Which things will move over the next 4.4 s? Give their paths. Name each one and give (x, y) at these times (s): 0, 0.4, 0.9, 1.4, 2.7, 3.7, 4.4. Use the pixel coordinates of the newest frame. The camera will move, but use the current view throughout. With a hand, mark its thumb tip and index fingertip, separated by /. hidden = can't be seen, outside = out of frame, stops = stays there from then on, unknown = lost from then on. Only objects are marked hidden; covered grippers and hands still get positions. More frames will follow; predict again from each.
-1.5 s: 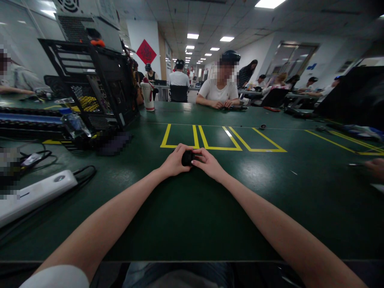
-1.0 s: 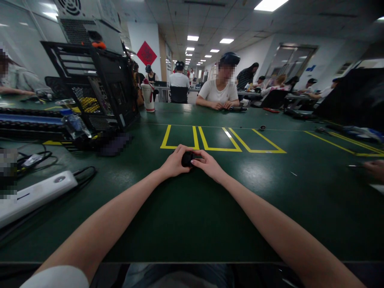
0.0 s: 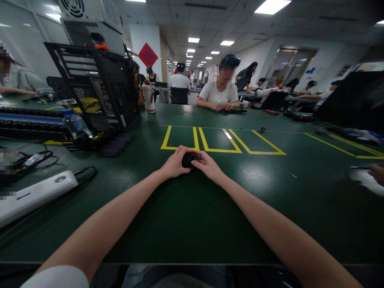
black computer mouse: (188, 160) (187, 160) (188, 160) (188, 160) (188, 160) (183, 157) (186, 150)
small black mouse part: hidden hidden hidden hidden hidden (195, 162) (208, 156)
left hand: (190, 169)/(194, 152) (190, 168)/(194, 152) (191, 169)/(194, 152) (191, 169)/(194, 152) (190, 169)/(193, 152) (188, 165)/(187, 151) (192, 155)/(185, 143)
right hand: (193, 162)/(193, 154) (193, 163)/(194, 156) (194, 162)/(195, 156) (194, 164)/(194, 156) (193, 162)/(195, 156) (193, 166)/(195, 156) (205, 158)/(208, 150)

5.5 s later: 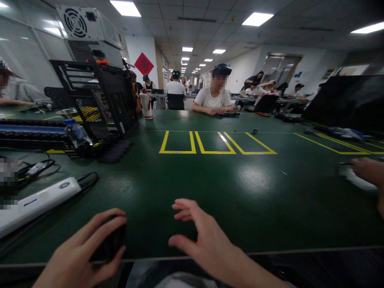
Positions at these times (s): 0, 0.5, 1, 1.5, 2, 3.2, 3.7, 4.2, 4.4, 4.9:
black computer mouse: (108, 242) (138, 196) (154, 172) (164, 157) (185, 158) stops
small black mouse part: (234, 166) (249, 170) (247, 171) hidden hidden hidden hidden hidden hidden hidden
right hand: (174, 245)/(176, 203) (246, 171)/(249, 167) (245, 171)/(247, 167) (190, 158)/(190, 156) (188, 159)/(187, 152) (188, 163)/(187, 156) stops

